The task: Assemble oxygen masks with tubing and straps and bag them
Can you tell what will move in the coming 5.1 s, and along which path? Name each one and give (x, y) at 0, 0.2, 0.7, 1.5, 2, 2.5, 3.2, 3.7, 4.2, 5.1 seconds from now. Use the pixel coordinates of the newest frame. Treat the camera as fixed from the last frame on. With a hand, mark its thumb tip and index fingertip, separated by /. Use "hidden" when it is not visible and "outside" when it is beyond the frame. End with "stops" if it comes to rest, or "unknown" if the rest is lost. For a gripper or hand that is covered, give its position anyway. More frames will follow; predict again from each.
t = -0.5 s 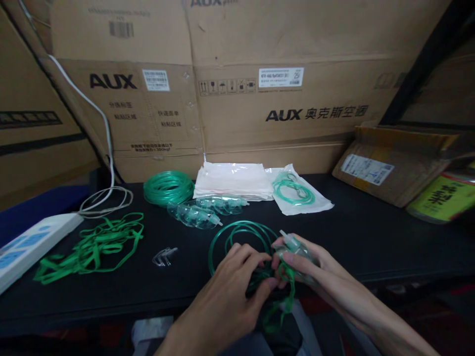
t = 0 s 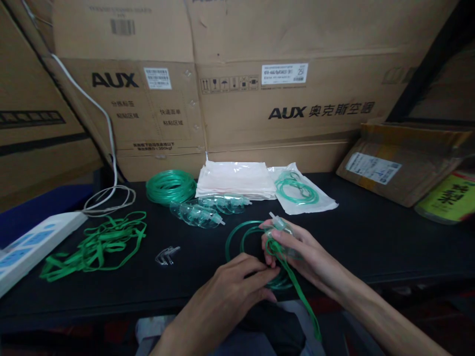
clear oxygen mask with green strap: (279, 237) (279, 233) (277, 252) (268, 253) (269, 248) (269, 247) (283, 246) (279, 240) (288, 247) (279, 184)
coiled green oxygen tubing: (251, 247) (252, 249) (257, 261) (253, 265) (254, 264) (254, 261) (261, 258) (250, 251) (252, 257) (266, 223)
left hand: (271, 296)/(285, 277) (251, 279)/(277, 265) (242, 238)/(248, 238) (248, 238)/(252, 238) (241, 236)/(248, 240) (243, 233)/(250, 240) (256, 250)/(260, 244) (248, 252)/(254, 256) (238, 231)/(258, 215) (250, 198)/(254, 183)
right hand: (272, 229)/(263, 228) (269, 231)/(268, 225) (270, 229)/(261, 244) (258, 241)/(259, 254) (257, 239)/(258, 253) (256, 237)/(258, 253) (302, 247)/(306, 231) (291, 270)/(295, 263) (298, 262)/(291, 263) (271, 198)/(267, 191)

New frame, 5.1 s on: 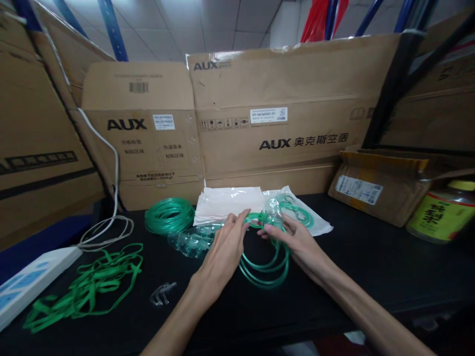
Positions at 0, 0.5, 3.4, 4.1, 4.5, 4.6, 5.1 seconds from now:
clear oxygen mask with green strap: (272, 213) (269, 211) (311, 233) (315, 225) (291, 227) (286, 230) (274, 236)
coiled green oxygen tubing: (263, 252) (270, 250) (304, 277) (291, 260) (282, 260) (276, 268) (271, 280)
white and clear packaging pouch: (230, 201) (230, 201) (233, 193) (237, 209) (241, 203) (246, 204) (244, 205)
left hand: (246, 226)/(250, 211) (247, 222)/(249, 225) (262, 195)/(258, 186) (258, 225)/(258, 225) (260, 226)/(261, 223) (261, 225)/(261, 223) (260, 221)/(261, 218)
right hand: (265, 227)/(262, 219) (269, 220)/(263, 214) (313, 239)/(302, 234) (304, 226)/(303, 213) (281, 237)/(288, 222) (278, 239)/(281, 225) (270, 244)/(268, 226)

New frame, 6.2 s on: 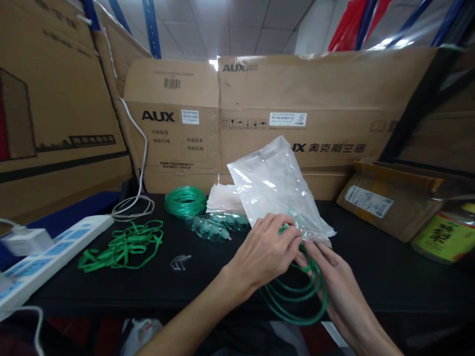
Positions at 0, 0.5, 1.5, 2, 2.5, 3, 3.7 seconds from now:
clear oxygen mask with green strap: (303, 232) (304, 242) (308, 264) (308, 245) (299, 257) (303, 256) (301, 252)
coiled green oxygen tubing: (293, 282) (296, 302) (304, 353) (307, 317) (307, 308) (302, 281) (310, 279)
white and clear packaging pouch: (276, 192) (289, 261) (283, 243) (307, 232) (299, 253) (303, 257) (302, 253)
left hand: (301, 241)/(299, 239) (343, 306)/(333, 291) (308, 298)/(314, 292) (332, 311)/(331, 304) outside/(324, 332) (320, 330)/(319, 314) (299, 282)/(300, 282)

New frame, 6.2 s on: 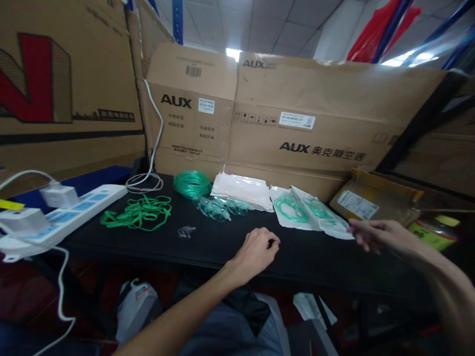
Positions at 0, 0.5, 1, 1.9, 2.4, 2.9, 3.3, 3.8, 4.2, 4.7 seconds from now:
clear oxygen mask with green strap: (318, 209) (303, 206) stops
coiled green oxygen tubing: (322, 214) (306, 211) stops
white and clear packaging pouch: (322, 214) (303, 209) (305, 210) (308, 212) stops
clear oxygen mask: (215, 210) (215, 210) (215, 210) (216, 208) (214, 208) (234, 215) (242, 232) stops
left hand: (276, 244)/(280, 245) (278, 245)/(282, 249) (277, 242)/(281, 245) (206, 206)/(214, 198) (204, 205)/(209, 201) (209, 209)/(209, 199) (197, 232)/(200, 216) (194, 236)/(198, 228) (196, 237)/(195, 229) (201, 233)/(200, 225)
right hand: (345, 223)/(346, 227) (300, 207)/(303, 202) unknown

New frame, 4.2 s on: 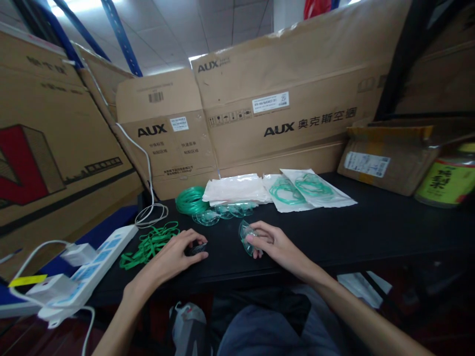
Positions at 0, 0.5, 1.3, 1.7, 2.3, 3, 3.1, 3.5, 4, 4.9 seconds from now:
metal nose clip: (199, 247) (201, 244) (238, 235) (240, 238) (239, 238) (239, 239) (239, 237) (242, 232) stops
left hand: (207, 253)/(206, 246) (211, 248)/(209, 240) (243, 239)/(244, 228) (242, 244)/(246, 229) (241, 245)/(245, 229) (238, 234)/(238, 230) (239, 231)/(233, 236) (243, 228)/(241, 244) (238, 229)/(240, 242) (241, 234)/(242, 245)
right hand: (246, 238)/(246, 236) (246, 239)/(245, 236) (246, 243)/(242, 240) (244, 241)/(240, 240) (244, 243)/(238, 237) (245, 247)/(239, 238) (245, 244)/(240, 236) (248, 244)/(246, 234) (248, 227)/(244, 226) (250, 227)/(247, 232)

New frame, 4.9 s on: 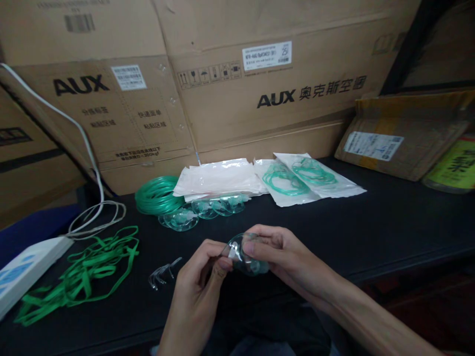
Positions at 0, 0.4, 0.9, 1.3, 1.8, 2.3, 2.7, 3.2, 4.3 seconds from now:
clear oxygen mask: (247, 255) (248, 258) (251, 260) (250, 261) (249, 264) (247, 265) (249, 259) (241, 256) (240, 281)
metal nose clip: (232, 252) (232, 254) (237, 257) (237, 256) (238, 258) (240, 258) (240, 250) (228, 253) (236, 273)
left hand: (231, 254)/(233, 270) (230, 255)/(234, 266) (233, 258)/(235, 274) (230, 260)/(229, 263) (231, 263)/(231, 269) (231, 262)/(230, 270) (233, 256)/(233, 266) (234, 257)/(238, 265) (220, 268)/(226, 256)
right hand: (249, 248)/(241, 250) (244, 251)/(240, 260) (240, 253)/(241, 260) (240, 256)/(241, 261) (240, 264)/(242, 269) (241, 262)/(242, 268) (242, 247)/(243, 256) (227, 283)/(220, 249) (231, 291)/(217, 277)

